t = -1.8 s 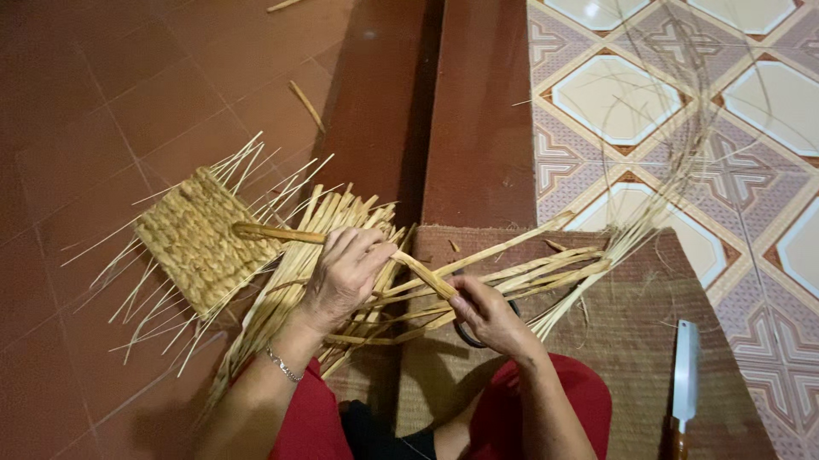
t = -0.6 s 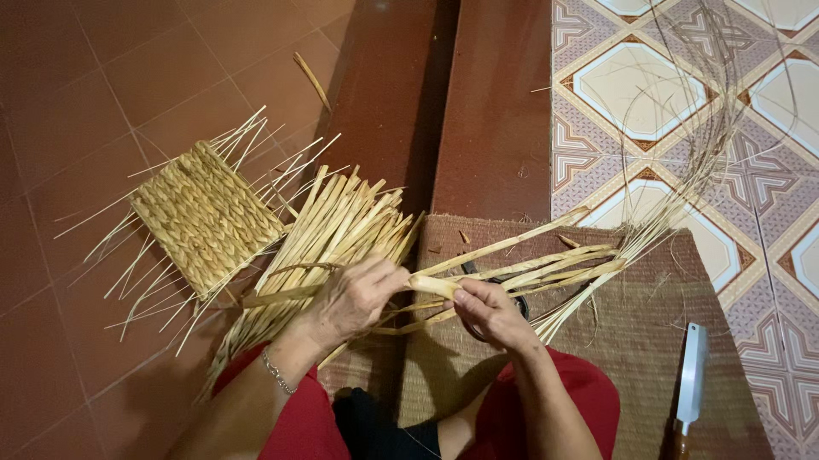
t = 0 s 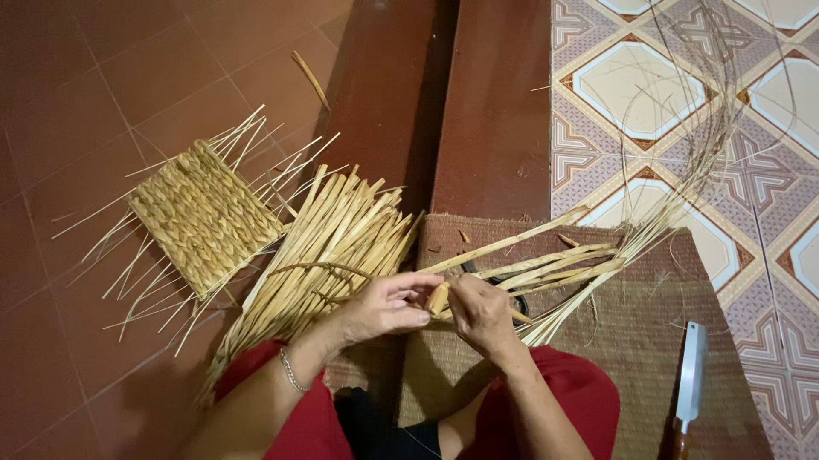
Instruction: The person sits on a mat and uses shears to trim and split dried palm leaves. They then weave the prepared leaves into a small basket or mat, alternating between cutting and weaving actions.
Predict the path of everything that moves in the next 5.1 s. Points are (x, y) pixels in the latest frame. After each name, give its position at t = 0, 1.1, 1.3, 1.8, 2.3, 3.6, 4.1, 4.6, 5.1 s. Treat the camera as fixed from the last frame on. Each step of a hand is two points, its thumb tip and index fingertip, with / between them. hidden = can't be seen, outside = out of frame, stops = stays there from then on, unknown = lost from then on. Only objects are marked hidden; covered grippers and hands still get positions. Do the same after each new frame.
dried palm leaf strip: (435, 299) (429, 268) (412, 251) (421, 260) (430, 282) (453, 291) (443, 277) (432, 256) (419, 262)
left hand: (423, 317)/(438, 282) (425, 273)/(430, 270) (392, 258)/(401, 245) (401, 262)/(419, 234) (411, 288)/(408, 299) (450, 297)/(456, 270) (439, 275)/(447, 269) (389, 270)/(393, 268) (404, 258)/(414, 244)
right hand: (452, 292)/(448, 284) (447, 285)/(445, 271) (482, 286)/(481, 263) (477, 283)/(467, 265) (477, 274)/(471, 282) (466, 280)/(465, 272) (454, 277)/(452, 275) (584, 261)/(583, 253) (464, 284)/(461, 281)

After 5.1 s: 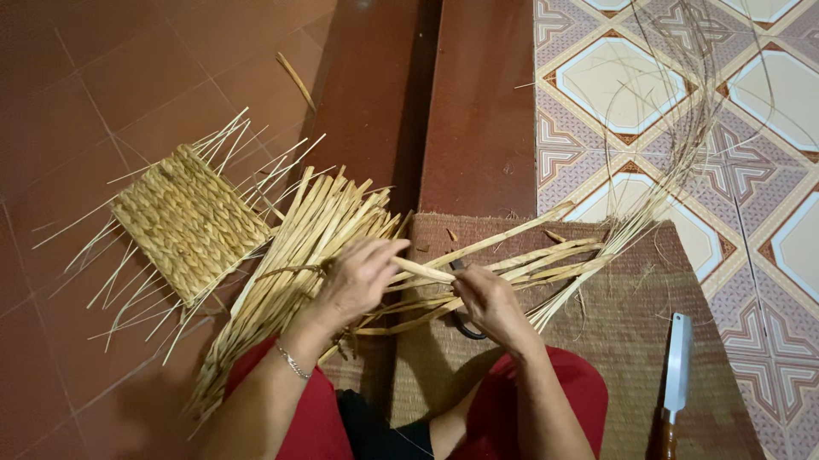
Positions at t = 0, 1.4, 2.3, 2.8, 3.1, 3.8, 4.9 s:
dried palm leaf strip: (409, 266) (423, 278) (432, 291) (420, 238) (468, 150) (505, 131) (531, 143)
dried palm leaf strip: (435, 263) (435, 263) (435, 263) (435, 263) (435, 263) (443, 234) (388, 247)
left hand: (394, 262)/(403, 248) (407, 276)/(410, 281) (434, 290)/(433, 290) (387, 244)/(395, 236) (457, 140)/(467, 139) (451, 241)/(454, 239) (384, 252)/(391, 240)
right hand: (455, 286)/(452, 283) (449, 280)/(445, 276) (440, 289)/(436, 288) (506, 268)/(505, 250) (589, 207)/(597, 209) (596, 209)/(613, 189) (445, 261)/(442, 247)

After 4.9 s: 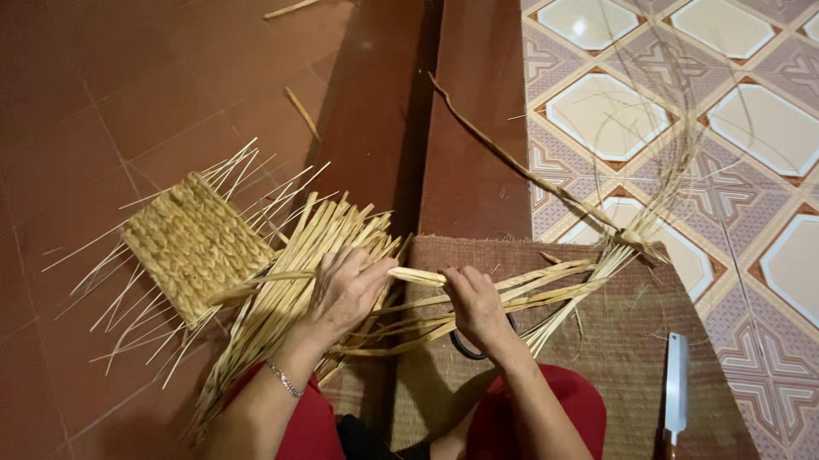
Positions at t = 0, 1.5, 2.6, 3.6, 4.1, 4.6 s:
dried palm leaf strip: (390, 272) (431, 300) (403, 277) (411, 276) (435, 299) (440, 303)
left hand: (387, 277)/(394, 265) (423, 306)/(426, 287) (393, 283)/(399, 277) (411, 283)/(411, 278) (431, 306)/(431, 296) (439, 307)/(445, 292)
right hand: (446, 287)/(444, 272) (447, 291)/(446, 290) (485, 274)/(478, 259) (448, 290)/(444, 283) (453, 295)/(452, 288) (452, 292)/(450, 286)

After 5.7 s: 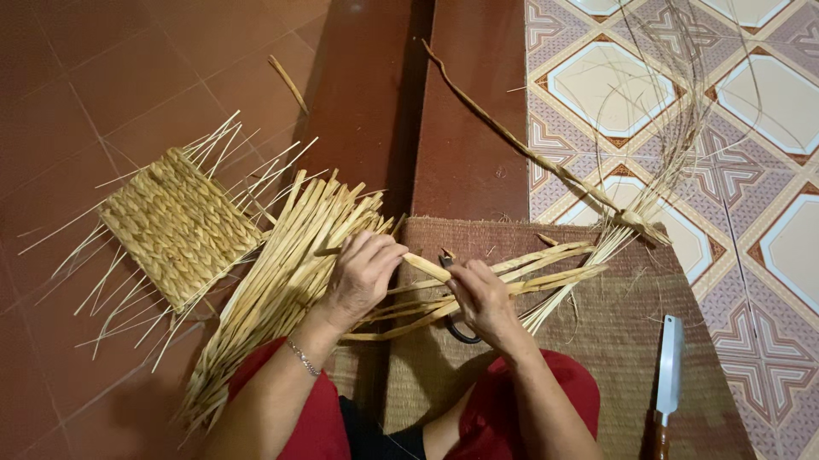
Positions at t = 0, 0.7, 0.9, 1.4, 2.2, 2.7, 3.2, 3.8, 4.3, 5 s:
dried palm leaf strip: (412, 259) (425, 267) (433, 281) (444, 291) (410, 252) (387, 242) (418, 269) (416, 270) (496, 203) (492, 186)
left hand: (397, 255)/(402, 251) (416, 266)/(420, 265) (423, 282)/(423, 287) (446, 296)/(450, 278) (384, 256)/(390, 243) (338, 239)/(342, 236) (369, 275)/(374, 280) (380, 269)/(369, 274) (456, 202)/(461, 182) (510, 230)/(531, 182)
right hand: (449, 281)/(447, 270) (448, 278)/(448, 273) (452, 277)/(453, 273) (453, 282)/(451, 275) (484, 285)/(484, 259) (527, 276)/(524, 262) (598, 236)/(588, 249) (635, 256)/(629, 258) (666, 243)/(675, 245) (662, 217)/(674, 214)

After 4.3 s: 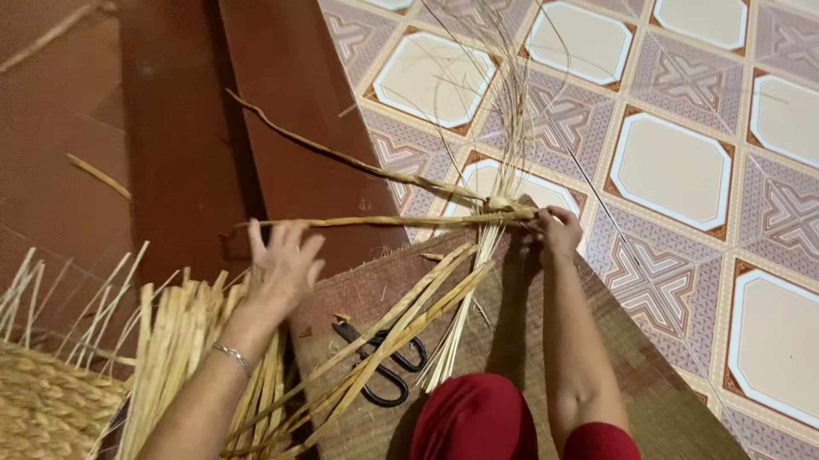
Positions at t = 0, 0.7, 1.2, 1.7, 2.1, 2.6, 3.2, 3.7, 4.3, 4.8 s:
dried palm leaf strip: (371, 169) (371, 169) (373, 229) (335, 204) (332, 210) (332, 221) stops
dried palm leaf strip: (377, 221) (360, 218) (378, 231) (341, 210) (334, 250) (335, 257) stops
dried palm leaf strip: (369, 335) (369, 335) (369, 335) (369, 335) (357, 326) (303, 307) (214, 373) (285, 368) (290, 362) (305, 378)
left hand: (320, 263)/(318, 238) (393, 260)/(394, 206) (379, 223)/(374, 231) (318, 209)/(306, 197) (371, 312)/(372, 312) (291, 310)/(293, 299) (207, 369)/(211, 355) (280, 364)/(286, 369) (282, 354)/(287, 358) (314, 372)/(312, 348)
right hand: (539, 211)/(547, 209) (526, 197)/(534, 191) (545, 201)/(549, 195) (499, 186)/(501, 179) (484, 209)/(492, 198) (383, 284)/(371, 267) (320, 346)/(316, 343) (317, 339)/(320, 337) (319, 352)/(318, 353) (321, 355)/(317, 352)

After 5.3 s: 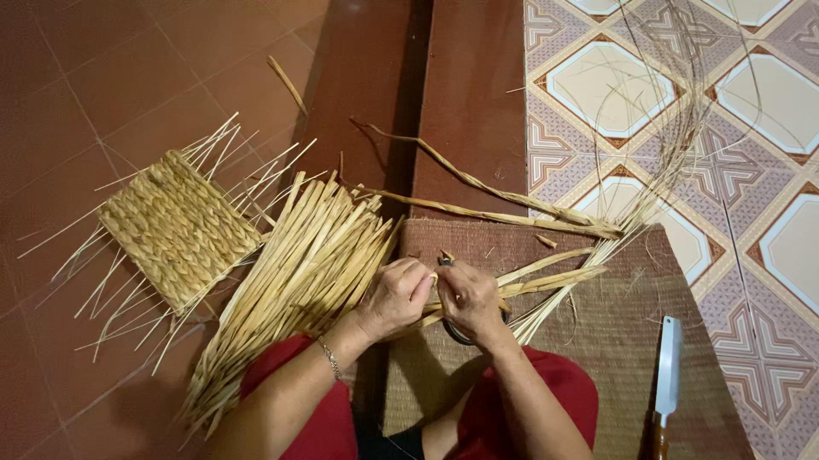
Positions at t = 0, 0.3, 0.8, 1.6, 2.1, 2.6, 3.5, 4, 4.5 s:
dried palm leaf strip: (433, 277) (426, 263) (379, 255) (483, 190) stops
dried palm leaf strip: (438, 312) (438, 312) (438, 312) (438, 312) (452, 271) (398, 235) (392, 248) (417, 271) (412, 259)
left hand: (428, 278)/(424, 280) (414, 265)/(418, 258) (362, 257)/(364, 255) (475, 268)/(462, 272) (465, 267)/(465, 272) (391, 236)/(394, 226) (389, 249)/(391, 241) (402, 270)/(406, 274) (396, 256)/(401, 249)
right hand: (442, 279)/(439, 276) (450, 274)/(445, 263) (507, 271)/(513, 268) (601, 228)/(601, 227) (589, 237)/(591, 225) (469, 250)/(470, 245) (439, 269)/(433, 265) (438, 257)/(436, 258) (432, 270)/(433, 281)

